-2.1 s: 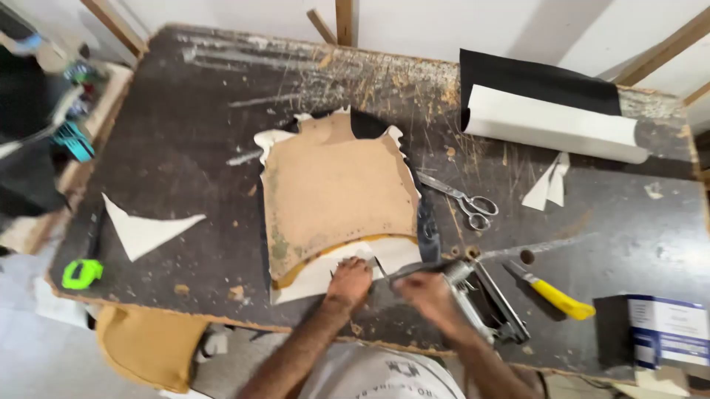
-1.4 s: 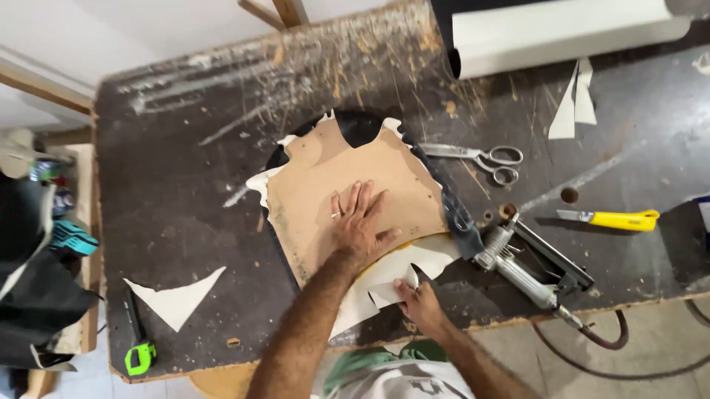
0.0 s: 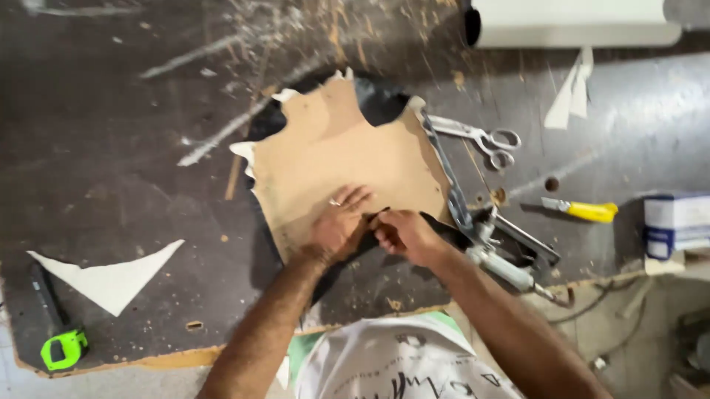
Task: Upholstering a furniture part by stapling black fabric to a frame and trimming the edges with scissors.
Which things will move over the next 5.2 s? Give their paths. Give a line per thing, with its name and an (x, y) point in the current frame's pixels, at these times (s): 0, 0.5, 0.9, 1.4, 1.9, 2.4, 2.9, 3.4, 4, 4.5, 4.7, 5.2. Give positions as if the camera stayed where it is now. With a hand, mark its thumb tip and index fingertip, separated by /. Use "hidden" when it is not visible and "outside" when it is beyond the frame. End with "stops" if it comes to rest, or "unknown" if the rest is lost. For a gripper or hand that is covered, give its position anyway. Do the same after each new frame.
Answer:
wooden panel with black upholstery fabric: (346, 175) (347, 176) (344, 173) (346, 169) (345, 177) (352, 178) (356, 188) (361, 186) (356, 193) (374, 195) stops
pneumatic staple gun: (508, 255) (478, 275) (424, 273) (380, 288) (523, 280) (550, 263) (532, 249) (513, 254) stops
large silver scissors: (479, 137) (479, 137) (479, 137) (479, 137) (479, 137) (479, 137) (479, 137) (473, 137) (454, 361) (450, 362) (453, 354) (456, 340)
left hand: (369, 223)/(368, 215) (373, 223)/(377, 207) (376, 223)/(376, 216) (377, 222)/(376, 211) (379, 224)/(369, 221) (421, 234)/(419, 205) (413, 286)/(413, 282) (429, 305)/(429, 286) (429, 301)/(411, 308) (429, 300)/(423, 318) (430, 299)/(427, 309) (423, 299)/(422, 314)
right hand: (378, 214)/(376, 226) (474, 306)/(490, 269) (418, 288)/(428, 289) (370, 309)/(388, 306) (504, 292)/(519, 273) (476, 242)/(482, 235) (525, 241)/(519, 238) (497, 156)/(500, 153) outside outside/(449, 390) (487, 389)/(453, 382) (490, 364)/(455, 365)

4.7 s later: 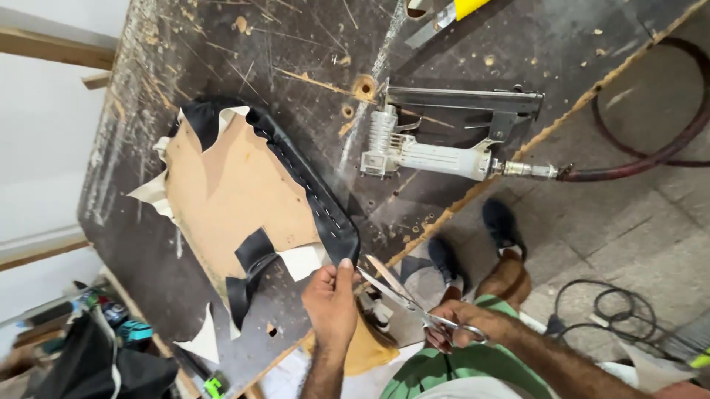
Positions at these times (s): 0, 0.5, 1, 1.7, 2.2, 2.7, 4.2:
wooden panel with black upholstery fabric: (242, 202) (240, 201) (238, 199) (234, 205) (223, 214) (221, 219) (259, 194)
large silver scissors: (419, 308) (402, 292) (377, 278) (358, 248) (289, 273) (285, 203) (364, 54)
left hand: (344, 262)/(354, 274) (343, 264)/(347, 283) (340, 267)/(343, 280) (365, 375)/(358, 345) (236, 327)/(227, 324) (235, 329)/(228, 322) (343, 260)/(357, 271)
right hand: (464, 342)/(445, 341) (442, 309)/(420, 323) (402, 311)/(407, 306) (381, 284)/(390, 270) (316, 287)/(306, 265) (313, 209)/(316, 201) (376, 245)/(373, 235)

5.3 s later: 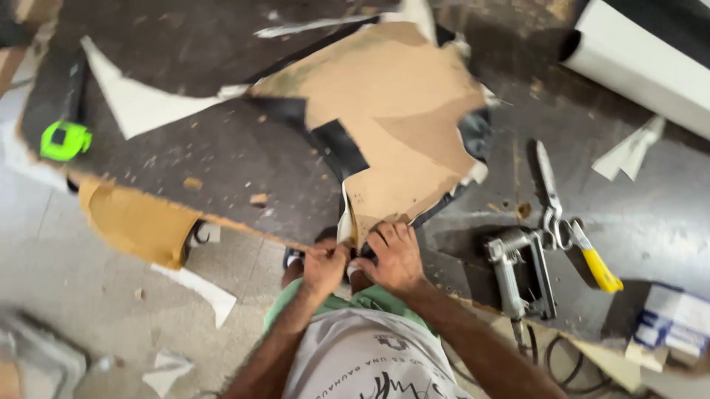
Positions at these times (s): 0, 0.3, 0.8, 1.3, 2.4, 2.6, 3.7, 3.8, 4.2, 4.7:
wooden panel with black upholstery fabric: (383, 124) (386, 119) (398, 125) (393, 122) (368, 107) (369, 108) (375, 113) (374, 109) (375, 117) (398, 131)
pneumatic staple gun: (519, 275) (519, 275) (519, 275) (519, 275) (519, 275) (519, 272) (387, 299) (387, 294) (381, 284) (430, 295)
left hand: (347, 246)/(350, 251) (312, 228)/(313, 232) (325, 243)/(316, 249) (340, 245)/(329, 253) (387, 250)/(371, 256) (388, 245)/(375, 260) (398, 199)/(407, 212) (404, 200)/(395, 212) (373, 218)/(392, 214) (401, 241)/(393, 231)
right hand: (352, 260)/(369, 239) (303, 255)/(329, 231) (324, 177)/(334, 164) (329, 162)/(324, 150) (366, 210)/(352, 213) (493, 250)/(510, 222) (391, 311)/(392, 293) (390, 318)/(391, 292) (407, 313)/(407, 278) (450, 317)/(458, 288)

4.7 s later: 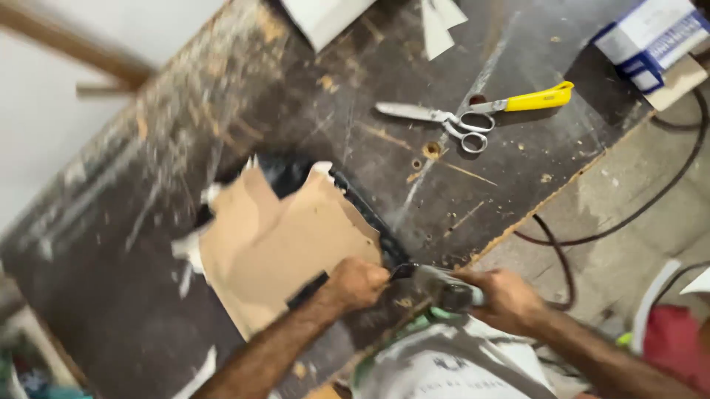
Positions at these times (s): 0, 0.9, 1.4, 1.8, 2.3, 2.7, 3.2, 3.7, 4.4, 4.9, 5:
wooden panel with black upholstery fabric: (288, 249) (274, 243) (275, 241) (274, 248) (283, 257) (292, 241) (289, 267) (292, 259) (301, 258) stops
pneumatic staple gun: (449, 290) (441, 284) (427, 284) (402, 297) (482, 188) stops
left hand: (387, 286)/(374, 288) (390, 249)/(372, 238) (391, 242)/(375, 236) (390, 243)/(374, 236) (268, 282)/(259, 279) (295, 326)/(262, 326) (318, 377)/(308, 344) (340, 389)/(327, 334) (345, 372)/(330, 327) (350, 363)/(333, 322) (351, 361)/(334, 322)
right hand: (464, 306)/(446, 277) (420, 318)/(428, 310) (396, 316)/(410, 303) (383, 333)/(391, 313) (450, 235)/(451, 207) (367, 356)/(352, 356) (369, 391)/(354, 367) (350, 370)/(357, 369) (361, 354)/(373, 365) (358, 367)/(370, 381) (367, 365)/(374, 376)

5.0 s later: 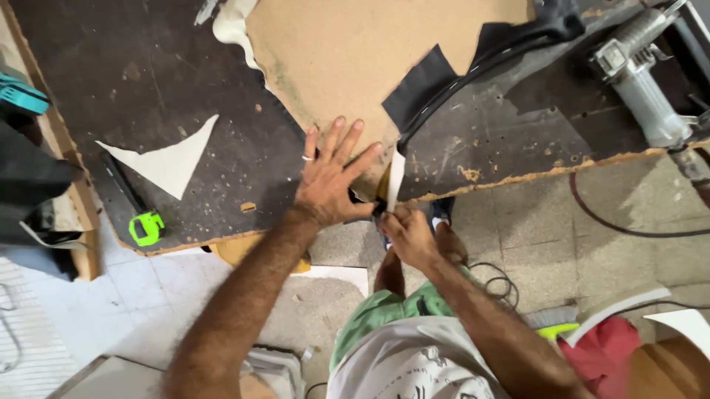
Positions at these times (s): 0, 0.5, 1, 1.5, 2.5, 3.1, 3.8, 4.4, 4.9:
wooden panel with black upholstery fabric: (383, 47) (376, 48) (374, 34) (362, 27) (366, 24) (360, 25) (344, 12) (348, 5) (351, 13)
pneumatic staple gun: (652, 78) (652, 78) (652, 78) (661, 77) (457, 218) (608, 59) (608, 59) (608, 59) (605, 68)
left hand: (373, 201)/(382, 145) (381, 224)/(384, 144) (379, 159)/(382, 140) (390, 199)/(383, 149) (384, 177)/(390, 148) (389, 179)/(388, 144) (364, 177)/(342, 149) (385, 168)/(347, 144) (371, 165)/(352, 148)
right hand: (384, 216)/(385, 230) (394, 209)/(399, 228) (395, 191)/(403, 208) (598, 117)/(650, 60) (438, 253)/(456, 264) (469, 161)/(463, 111) (375, 180)/(382, 186) (361, 170)/(368, 172) (547, 129)/(585, 48)

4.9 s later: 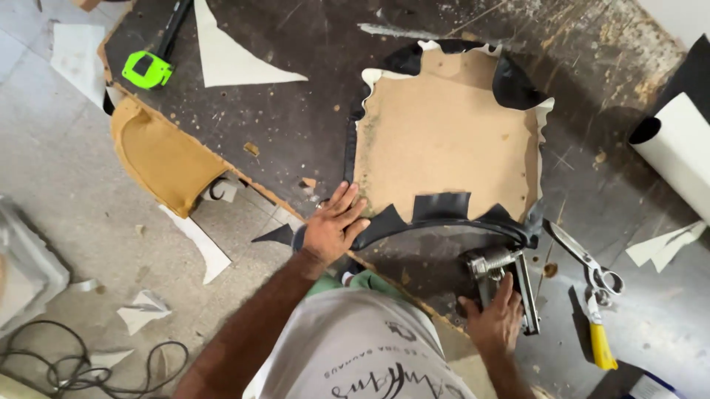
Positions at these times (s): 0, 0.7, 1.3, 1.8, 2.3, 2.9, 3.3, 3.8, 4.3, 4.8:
wooden panel with black upholstery fabric: (446, 142) (433, 156) (427, 160) (437, 157) (427, 138) (448, 146) (439, 147) (445, 152) (457, 152) (466, 148)
pneumatic staple gun: (501, 288) (413, 270) (438, 261) (508, 296) (519, 303) stops
yellow utility knife: (599, 336) (599, 336) (599, 336) (599, 336) (599, 337) (516, 210) (516, 189) (542, 153) stops
left hand: (366, 221)/(368, 200) (366, 224)/(366, 205) (369, 222)/(367, 208) (369, 226)/(367, 208) (374, 233)/(368, 215) (494, 181)/(489, 160) (542, 129)/(529, 107) (526, 115)/(523, 113) (531, 112)/(526, 112) (537, 109)/(531, 110)
right hand: (463, 295)/(511, 274) (391, 297)/(401, 299) (414, 279)/(432, 280) (469, 308)/(504, 280) (569, 302)/(598, 306) (530, 185)/(529, 184) (537, 162)/(540, 152) (543, 143)/(550, 126) stops

